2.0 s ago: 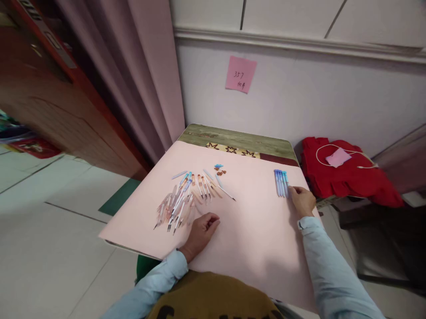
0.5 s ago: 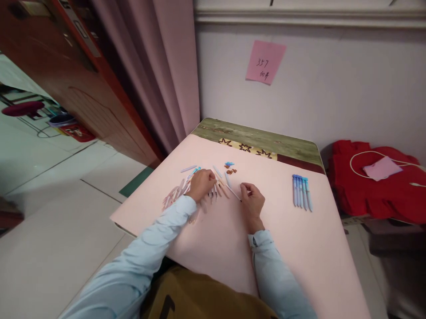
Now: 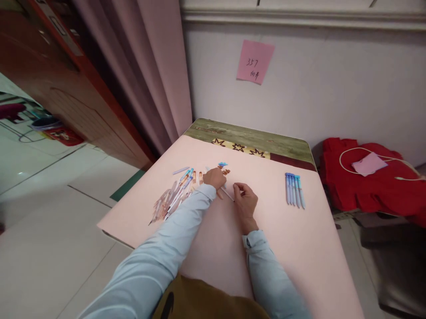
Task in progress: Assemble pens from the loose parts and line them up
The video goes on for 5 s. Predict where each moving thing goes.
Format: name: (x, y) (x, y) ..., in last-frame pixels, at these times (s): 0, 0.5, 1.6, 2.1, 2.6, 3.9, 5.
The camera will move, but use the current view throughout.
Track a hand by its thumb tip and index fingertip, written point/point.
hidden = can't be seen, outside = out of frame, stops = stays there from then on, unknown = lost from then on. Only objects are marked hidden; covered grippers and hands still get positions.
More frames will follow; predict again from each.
light blue pen barrel: (221, 182) (224, 183) (236, 183) (231, 187) (227, 189) (222, 189) (229, 190)
white pen refill: (228, 194) (229, 190) (228, 178) (222, 181) hidden hidden hidden
left hand: (224, 179)/(222, 177) (224, 178)/(222, 186) (219, 182)/(222, 182) (212, 181)/(215, 184) (215, 181)/(217, 183) (215, 176)/(223, 181) (214, 198)/(217, 198)
right hand: (237, 186)/(234, 186) (231, 187)/(232, 182) (244, 186)/(241, 184) (240, 189)/(237, 186) (236, 190)/(233, 187) (224, 195)/(224, 193) (230, 191)/(228, 192)

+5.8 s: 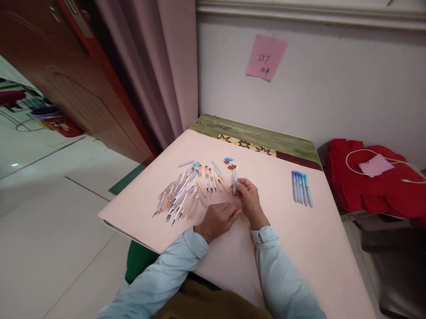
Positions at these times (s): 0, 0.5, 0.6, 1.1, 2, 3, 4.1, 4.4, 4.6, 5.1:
light blue pen barrel: (236, 181) (238, 180) (238, 180) (239, 177) (237, 177) (238, 177) (237, 181) (229, 185) (227, 184) (224, 185)
lavender pen barrel: (186, 164) (186, 164) (186, 164) (186, 166) (202, 164) (204, 175) stops
left hand: (238, 212)/(237, 216) (244, 222)/(236, 225) (243, 221)/(236, 224) (194, 166)/(194, 167) (197, 169)/(197, 170) (209, 197)/(210, 193) (227, 197)/(228, 195) (228, 173)/(228, 177) (226, 175)/(227, 179) (220, 174)/(222, 180)
right hand: (236, 183)/(236, 184) (241, 185)/(240, 184) (241, 185)/(240, 184) (242, 184)/(241, 185) (241, 184)/(239, 184) (242, 183)/(240, 184) (239, 184)/(238, 184) (232, 190)/(231, 190) (230, 190)/(230, 190) (227, 191)/(227, 190)

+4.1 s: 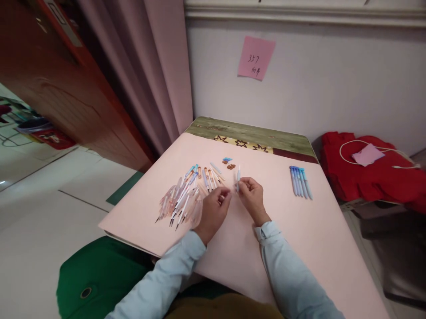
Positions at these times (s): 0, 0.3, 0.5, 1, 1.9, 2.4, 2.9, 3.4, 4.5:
light blue pen barrel: (238, 180) (230, 184) (228, 181) (224, 181) (227, 182) (239, 176) (240, 184) stops
left hand: (229, 196)/(230, 195) (229, 173)/(229, 177) (226, 175)/(228, 179) (220, 174)/(223, 180) (223, 176)/(219, 172) (239, 193)/(242, 192) (247, 201)/(251, 203) (193, 175)/(191, 177) (193, 172)/(189, 170)
right hand: (240, 183)/(239, 183) (233, 189)/(233, 190) (231, 190)/(231, 190) (229, 191)/(228, 190) (232, 188)/(230, 190) (244, 183)/(244, 183) (253, 179)/(249, 181) (259, 177)/(253, 178) (260, 177)/(254, 177)

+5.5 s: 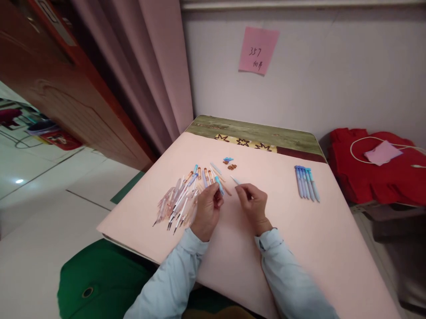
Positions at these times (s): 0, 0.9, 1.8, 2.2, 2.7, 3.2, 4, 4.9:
blue-tipped pen upper half: (219, 184) (191, 204) (217, 214) (214, 210) (215, 193) (220, 196) (217, 196) (217, 202)
left hand: (220, 184)/(219, 193) (195, 206)/(188, 198) (220, 217)/(215, 204) (219, 214)/(209, 200) (218, 195)/(210, 186) (221, 199)/(215, 189) (217, 197)/(217, 189) (218, 203)/(219, 198)
right hand: (238, 188)/(236, 190) (214, 212)/(218, 218) (236, 190)/(233, 192) (219, 201)/(218, 196) (223, 200)/(219, 195) (225, 202)/(223, 200) (239, 188)/(236, 190) (226, 204)/(223, 203)

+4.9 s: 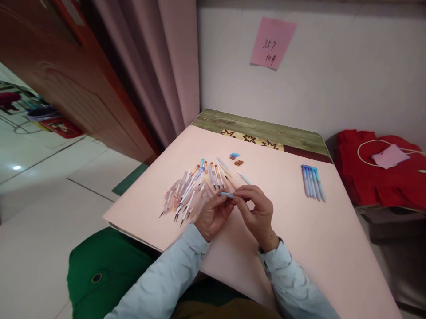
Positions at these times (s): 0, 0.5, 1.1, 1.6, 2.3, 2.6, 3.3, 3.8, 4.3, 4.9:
blue-tipped pen upper half: (227, 195) (227, 195) (233, 201) (242, 222) (239, 217) (237, 214) (226, 187) (225, 187) stops
left hand: (227, 197)/(227, 192) (228, 197)/(227, 192) (229, 193)/(235, 197) (242, 211)/(246, 219) (238, 206)/(243, 213) (236, 205)/(242, 211) (219, 184)/(223, 185) (221, 184)/(224, 185) (218, 186)/(222, 187) (218, 186)/(221, 186)
right hand: (237, 197)/(234, 196) (234, 199)/(233, 194) (253, 193)/(248, 188) (235, 182)/(236, 183) (230, 172)/(229, 174) (229, 170)/(230, 172) (241, 185)/(243, 184) (237, 192)/(232, 193) (259, 175)/(258, 176) (252, 192)/(248, 189)

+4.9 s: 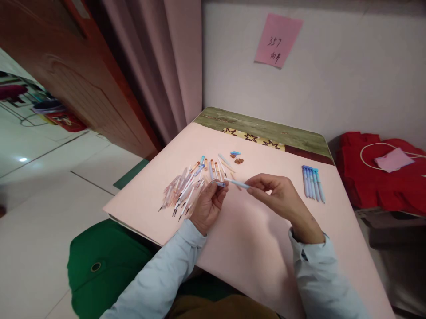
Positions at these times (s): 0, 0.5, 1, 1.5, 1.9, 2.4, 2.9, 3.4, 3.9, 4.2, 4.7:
light blue pen barrel: (241, 184) (251, 180) hidden hidden hidden (250, 187) (246, 180) (260, 166) (249, 169) (251, 171) (247, 174)
blue-tipped pen upper half: (221, 183) (220, 184) (221, 187) (220, 187) (221, 187) (219, 185) (218, 182) (232, 155) (230, 159) stops
left hand: (217, 183)/(220, 182) (216, 183)/(219, 184) (220, 183)/(222, 185) (215, 184)/(219, 185) (218, 185)/(221, 187) (215, 185)/(219, 185) (214, 180)/(216, 181) (230, 151)/(233, 151) (228, 156)/(229, 154) (233, 157)/(231, 154) (232, 158)/(232, 161)
right hand: (250, 189)/(246, 186) (258, 183)/(257, 183) (229, 189)/(226, 191) (233, 189)/(230, 192) (229, 189)/(225, 191) (257, 178)/(259, 182) (250, 185)/(252, 187) (266, 171)/(264, 171) (255, 173)/(252, 172) (254, 173)/(251, 172) (246, 173)/(247, 173)

